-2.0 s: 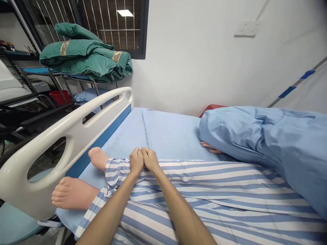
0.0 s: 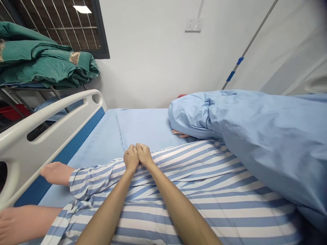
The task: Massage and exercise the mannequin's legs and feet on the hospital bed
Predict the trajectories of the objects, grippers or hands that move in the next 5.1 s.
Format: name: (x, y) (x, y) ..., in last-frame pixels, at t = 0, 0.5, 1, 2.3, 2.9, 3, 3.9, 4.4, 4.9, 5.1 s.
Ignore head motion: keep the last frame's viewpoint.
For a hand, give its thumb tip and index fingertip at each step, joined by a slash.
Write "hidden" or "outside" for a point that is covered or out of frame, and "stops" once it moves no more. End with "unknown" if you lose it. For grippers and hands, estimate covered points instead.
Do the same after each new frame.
mannequin leg in striped pajamas: (147, 165) (150, 165) (150, 163) (151, 169) (150, 168) (151, 168) (153, 167) (153, 165) (156, 164) (158, 164)
left hand: (134, 148)/(136, 153) (140, 147)/(142, 151) (142, 146)/(144, 150) (157, 141)/(161, 145) (159, 142)/(161, 147) (162, 140)/(164, 145) (170, 140)/(172, 146) (176, 137)/(180, 141) (181, 137)/(183, 143) (187, 132)/(190, 136)
right hand: (138, 143)/(138, 152) (145, 140)/(146, 148) (146, 142)/(147, 151) (164, 135)/(164, 143) (163, 138)/(163, 146) (166, 137)/(166, 145) (175, 136)/(176, 144) (184, 132)/(184, 139) (186, 133)/(185, 141) (192, 130)/(190, 137)

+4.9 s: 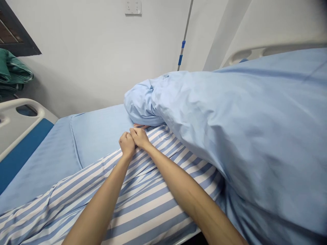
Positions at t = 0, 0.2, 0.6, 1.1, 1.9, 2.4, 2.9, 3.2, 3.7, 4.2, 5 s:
mannequin leg in striped pajamas: (99, 176) (99, 176) (99, 176) (100, 174) (102, 173) (104, 172) (104, 176) (101, 175) (101, 174) (87, 181) (89, 179)
left hand: (128, 135)/(131, 140) (132, 128)/(135, 131) (137, 130)/(140, 134) (140, 126)/(143, 128) (145, 122)/(148, 124) (149, 125)/(152, 128) (85, 157)/(85, 163) (23, 194)/(24, 200) (27, 193)/(35, 195) (19, 191)/(24, 196) (33, 188)/(34, 195)
right hand: (131, 129)/(133, 138) (136, 124)/(136, 132) (138, 122)/(136, 129) (144, 121)/(144, 129) (149, 119)/(149, 126) (155, 116)/(154, 123) (152, 119)/(153, 126) (152, 120)/(153, 128) (77, 150)/(86, 157) (15, 191)/(20, 203) (28, 185)/(34, 195)

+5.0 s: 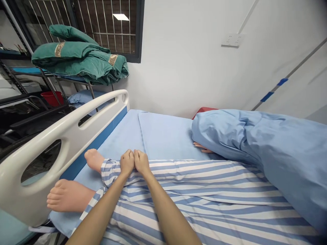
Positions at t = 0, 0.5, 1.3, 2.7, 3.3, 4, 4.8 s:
left hand: (131, 152)/(132, 157) (139, 150)/(141, 155) (148, 147)/(148, 151) (157, 147)/(159, 155) (166, 141)/(165, 149) (165, 147)/(166, 156) (174, 147)/(175, 156)
right hand: (135, 149)/(133, 158) (145, 146)/(143, 154) (153, 145)/(150, 153) (162, 144)/(161, 152) (171, 146)/(165, 152) (172, 146)/(170, 155) (179, 144)/(177, 152)

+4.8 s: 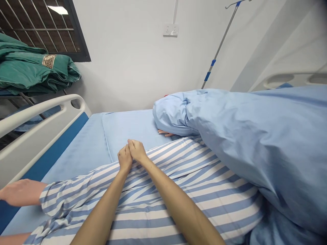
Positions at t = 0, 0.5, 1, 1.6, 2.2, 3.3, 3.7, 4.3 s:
left hand: (128, 144)/(131, 153) (134, 138)/(136, 146) (140, 141)/(143, 149) (147, 134)/(150, 141) (152, 137)/(155, 146) (165, 132)/(167, 139) (171, 131)/(174, 138) (174, 125)/(177, 131)
right hand: (130, 140)/(131, 149) (141, 138)/(140, 146) (140, 138)/(141, 146) (154, 134)/(153, 142) (155, 136)/(155, 144) (169, 132)/(166, 139) (176, 127)/(171, 134) (179, 126)/(175, 133)

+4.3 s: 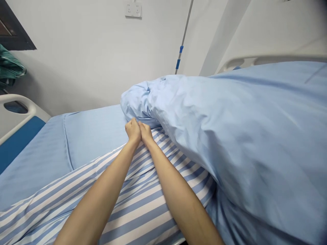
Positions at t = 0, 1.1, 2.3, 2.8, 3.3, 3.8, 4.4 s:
mannequin leg in striped pajamas: (104, 232) (104, 232) (118, 210) (119, 205) (116, 209) (117, 209) (119, 209)
left hand: (134, 121)/(138, 127) (144, 122)/(148, 129) outside unknown
right hand: (140, 121)/(138, 129) (145, 118)/(144, 124) (102, 177)/(105, 178) (60, 236)/(58, 235) (60, 236)/(59, 234) stops

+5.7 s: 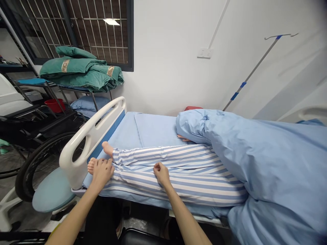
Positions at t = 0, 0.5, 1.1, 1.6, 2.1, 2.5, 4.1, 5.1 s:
mannequin leg in striped pajamas: (159, 183) (159, 183) (159, 183) (158, 183) (156, 183) (155, 182) (150, 179) (154, 183)
right hand: (155, 169)/(155, 169) (156, 169)/(155, 168) (156, 169)/(155, 167) (155, 168)/(155, 168) (155, 166)/(155, 168) (156, 161)/(154, 168) (124, 158)/(121, 164) (127, 159)/(124, 165)

